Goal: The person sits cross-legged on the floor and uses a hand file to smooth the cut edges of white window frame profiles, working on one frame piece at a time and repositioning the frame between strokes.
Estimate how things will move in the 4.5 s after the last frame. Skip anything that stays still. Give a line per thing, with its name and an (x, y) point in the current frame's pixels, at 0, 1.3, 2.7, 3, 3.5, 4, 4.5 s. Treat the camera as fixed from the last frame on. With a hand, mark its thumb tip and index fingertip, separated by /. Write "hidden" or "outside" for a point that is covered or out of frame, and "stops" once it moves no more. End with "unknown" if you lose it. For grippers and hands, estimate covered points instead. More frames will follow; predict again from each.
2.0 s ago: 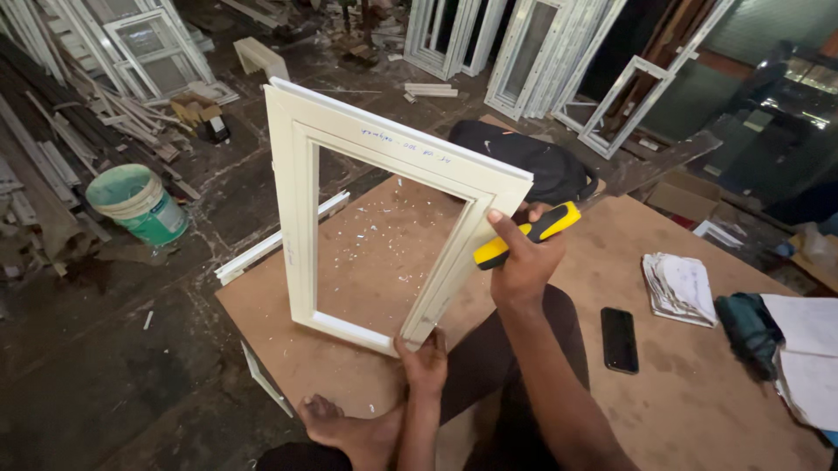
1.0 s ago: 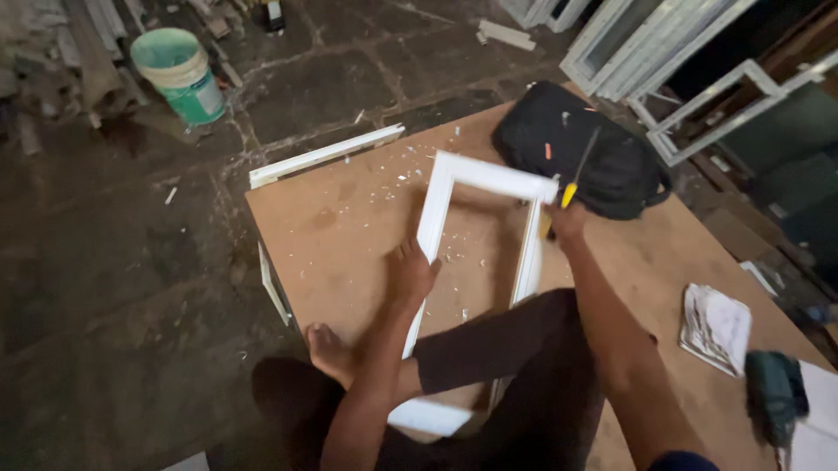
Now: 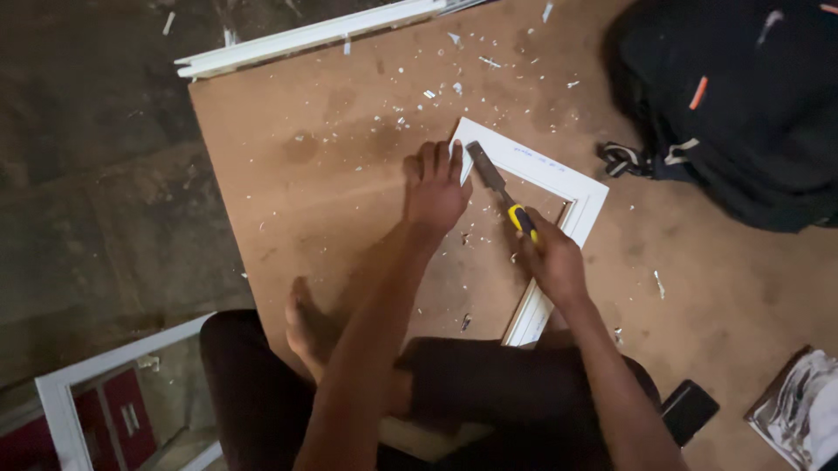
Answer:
flat file with yellow and black handle: (508, 200) (487, 199) (489, 172) (493, 202) (491, 194) (484, 194) (478, 194)
right hand: (522, 234)/(527, 205) (493, 233)/(502, 209) (494, 199)/(502, 176) (502, 233)/(508, 207) (501, 226)/(507, 199) (492, 224)/(500, 201) (487, 226)/(497, 201)

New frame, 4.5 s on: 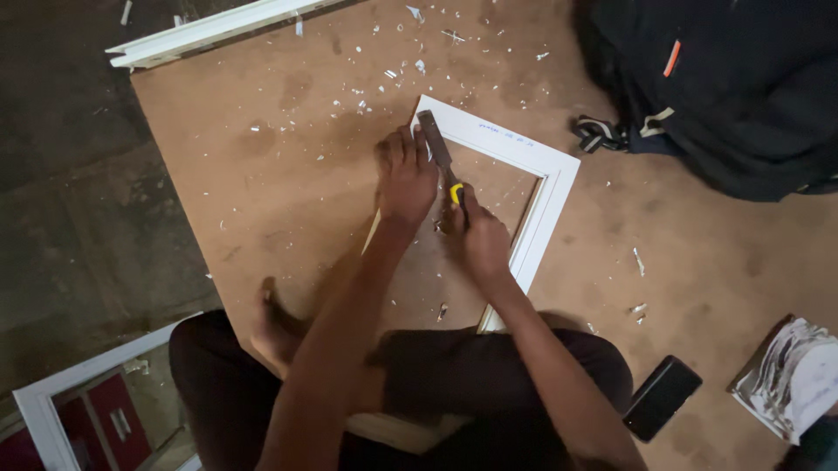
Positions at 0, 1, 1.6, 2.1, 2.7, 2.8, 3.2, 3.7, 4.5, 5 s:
flat file with yellow and black handle: (449, 177) (455, 170) (450, 171) (432, 150) (458, 178) (453, 172) (436, 140) (533, 203) (457, 169) (454, 155)
right hand: (459, 210)/(469, 183) (467, 205)/(473, 178) (459, 205)/(468, 179) (442, 177)/(449, 154) (468, 208)/(475, 181) (466, 209)/(473, 183) (444, 172)/(452, 150) (530, 228)/(545, 206) (465, 198)/(476, 173) (460, 186)/(471, 163)

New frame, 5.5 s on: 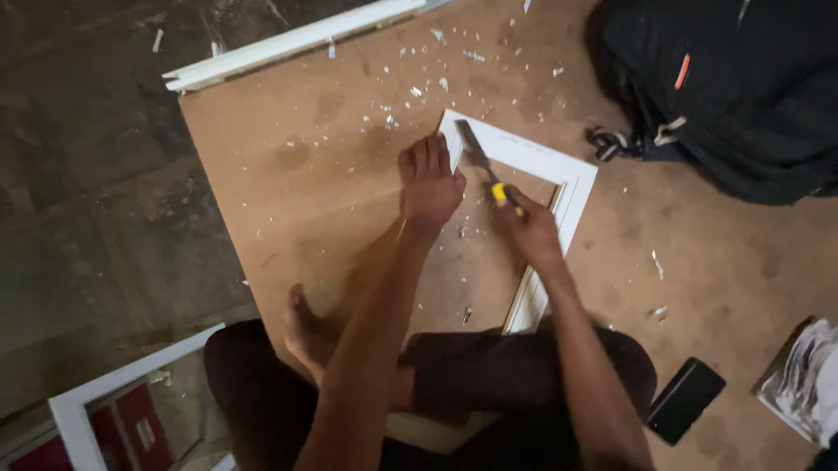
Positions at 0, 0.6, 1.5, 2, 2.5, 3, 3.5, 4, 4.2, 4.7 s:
small white window frame with blue handwriting: (484, 251) (460, 277) (473, 263) (345, 201) outside (118, 381) (162, 414) (183, 457) (177, 456) (166, 451)
flat file with yellow and black handle: (492, 177) (609, 321) (650, 304) hidden hidden hidden hidden hidden hidden hidden
left hand: (457, 170)/(438, 133) (462, 187)/(461, 153) (429, 263)/(391, 228) (296, 231)/(213, 186) outside outside outside outside outside outside
right hand: (506, 206)/(511, 183) (601, 364)/(613, 345) (638, 350)/(647, 329) (232, 393)/(241, 328) (275, 369)/(277, 299) (282, 352)/(285, 297) (304, 325)/(299, 286) (313, 315)/(304, 284) (322, 304)/(306, 278) (269, 368)/(252, 324)

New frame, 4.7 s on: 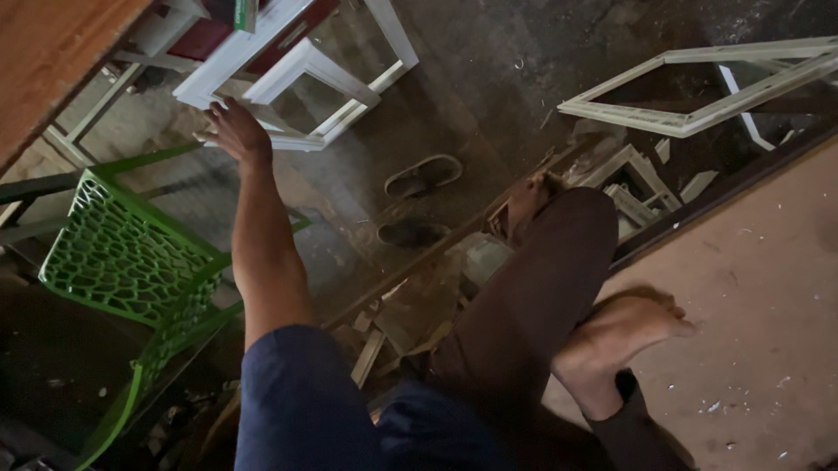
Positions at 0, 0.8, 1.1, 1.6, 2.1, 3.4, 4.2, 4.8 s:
small white window frame with blue handwriting: (295, 98) (329, 93) stops
larger white window frame with printed film: (694, 89) (694, 89) (753, 84) (725, 85) (708, 55) outside outside outside
left hand: (236, 99)/(230, 89) (482, 141)/(479, 131) (691, 130)/(680, 110) (709, 128)/(694, 115) (655, 135)/(634, 116) outside outside outside
right hand: (613, 337)/(659, 308) (627, 324)/(635, 296) (621, 327)/(631, 307) (659, 387)/(660, 378) outside outside outside outside

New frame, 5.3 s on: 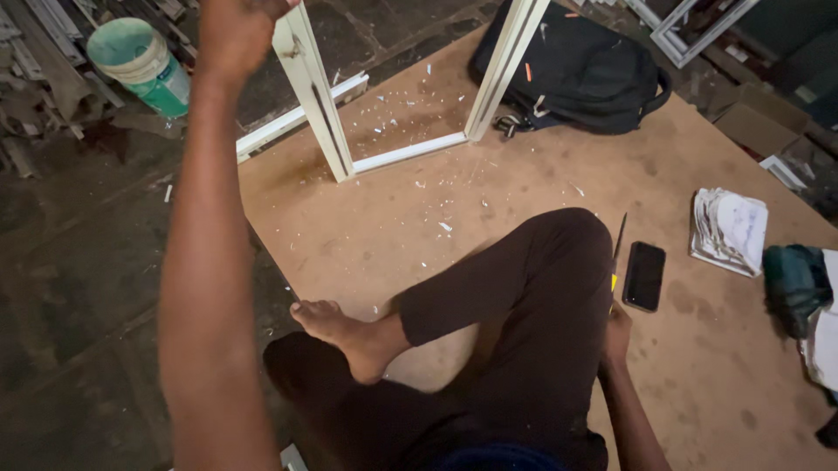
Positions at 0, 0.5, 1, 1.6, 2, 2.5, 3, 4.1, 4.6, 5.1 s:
flat file with yellow and black handle: (615, 266) (620, 266) (630, 262) (747, 214) (686, 211) hidden hidden hidden hidden (542, 264)
larger white window frame with printed film: (406, 72) (424, 77) (443, 82) (560, 162) (527, 180) (474, 242) (470, 253) (456, 238) (452, 233) (447, 234)
right hand: (593, 299)/(593, 297) (594, 299)/(595, 300) (606, 298)/(598, 306) (776, 193)/(726, 187) (665, 217)/(646, 215) (598, 288)/(597, 284) (589, 302)/(592, 297) (566, 313)/(571, 300) (588, 307)/(593, 303) (551, 292)/(557, 282)

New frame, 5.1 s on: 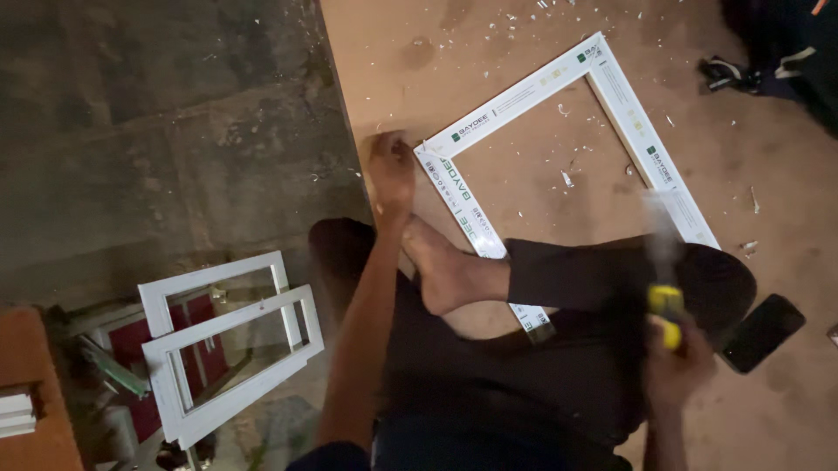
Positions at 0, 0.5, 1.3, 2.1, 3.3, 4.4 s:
flat file with yellow and black handle: (665, 281) (509, 267) (660, 194) (690, 10) (524, 349) (576, 234)
larger white window frame with printed film: (570, 192) (570, 192) (570, 192) (561, 183) (571, 200) (563, 209)
left hand: (402, 140)/(403, 131) (449, 216)/(453, 208) (567, 152)/(565, 139) (532, 130)/(536, 83) (527, 115)/(543, 77) (513, 117)/(521, 80)
right hand: (658, 318)/(671, 309) (535, 297)/(548, 277) (592, 161)/(597, 146) (615, 25)/(606, 26) (515, 315)/(510, 299) (564, 272)/(558, 256)

